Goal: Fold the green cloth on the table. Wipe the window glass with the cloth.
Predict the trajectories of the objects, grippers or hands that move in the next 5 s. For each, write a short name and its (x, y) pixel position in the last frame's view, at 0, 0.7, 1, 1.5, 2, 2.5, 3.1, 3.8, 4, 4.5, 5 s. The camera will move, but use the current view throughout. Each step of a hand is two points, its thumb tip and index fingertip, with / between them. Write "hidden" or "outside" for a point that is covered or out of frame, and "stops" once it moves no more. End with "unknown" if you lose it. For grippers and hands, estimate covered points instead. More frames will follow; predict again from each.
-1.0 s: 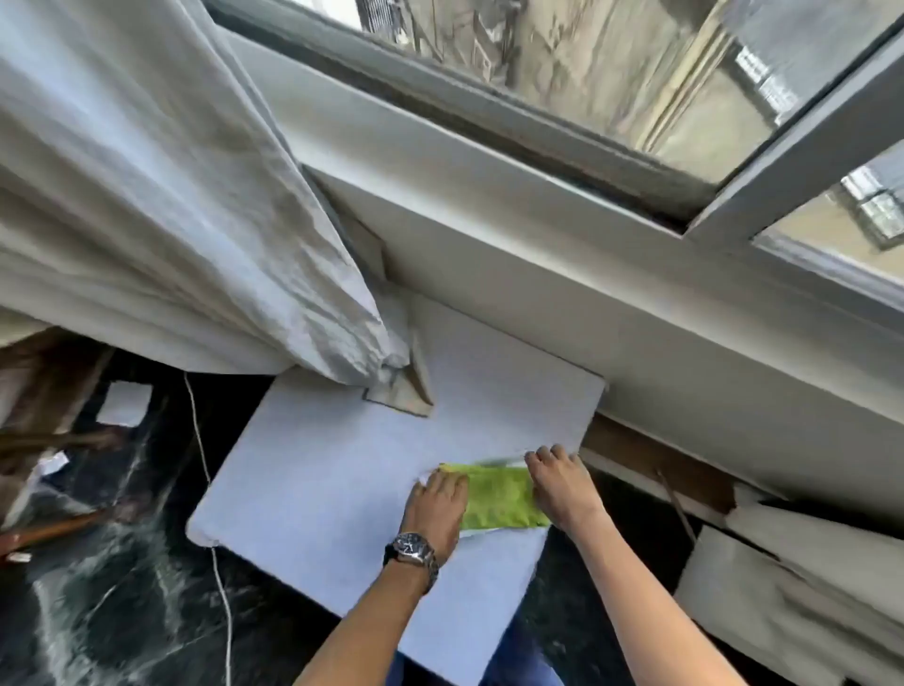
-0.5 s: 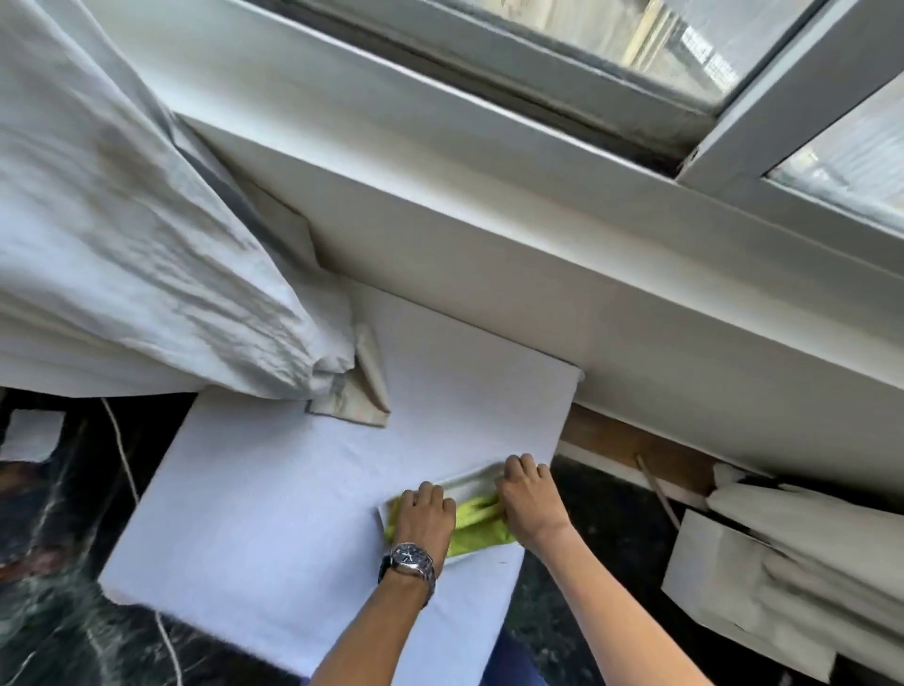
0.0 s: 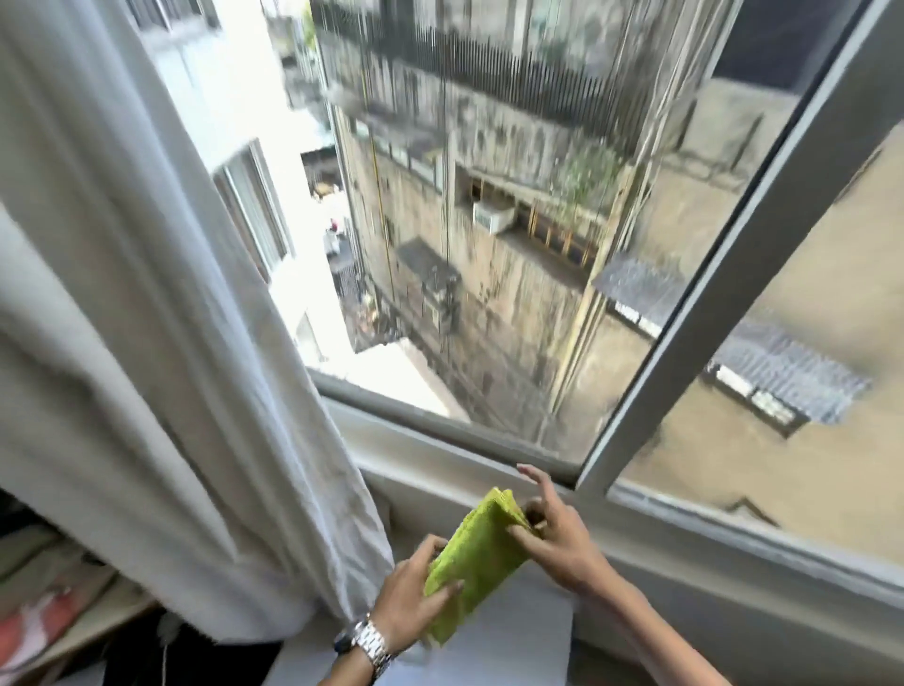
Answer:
green cloth: (476, 563) outside outside outside outside outside outside outside outside outside (515, 25)
left hand: (467, 590)/(455, 564) outside outside outside outside outside outside outside outside outside outside
right hand: (514, 535)/(511, 474) outside outside outside outside outside outside outside outside (412, 34)/outside (413, 134)/(405, 2)

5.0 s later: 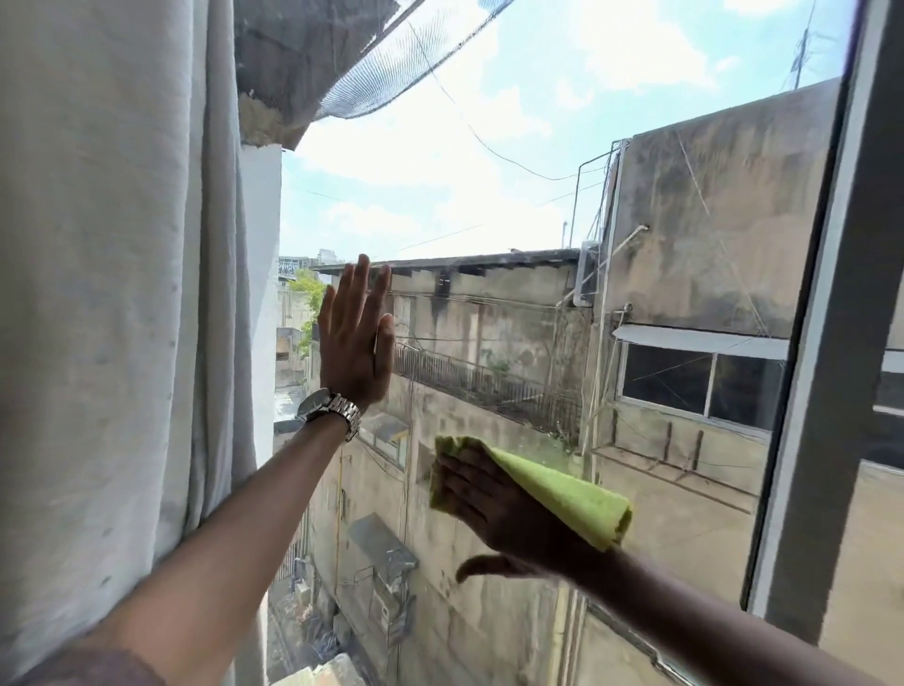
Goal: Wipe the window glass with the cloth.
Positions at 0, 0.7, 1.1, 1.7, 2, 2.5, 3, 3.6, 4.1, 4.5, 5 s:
green cloth: (530, 495) (587, 444) (594, 348) (634, 381) (565, 225) (452, 305) (618, 309) (458, 375) (550, 333) (502, 351) outside
left hand: (381, 314)/(378, 268) (384, 318)/(380, 273) (385, 319)/(380, 272) (384, 321)/(380, 275) (377, 320)/(360, 274) (362, 322)/(350, 276) (361, 319)/(349, 275) (359, 321)/(348, 277) (367, 318)/(351, 275) (379, 324)/(356, 286) outside
right hand: (452, 569)/(449, 470) (499, 509)/(496, 407) (478, 358)/(533, 270) (547, 382)/(590, 297) (486, 205)/(560, 134) (387, 296)/(418, 236) (543, 290)/(610, 220) (387, 379)/(411, 311) (473, 324)/(524, 255) (494, 329)/(536, 259) outside

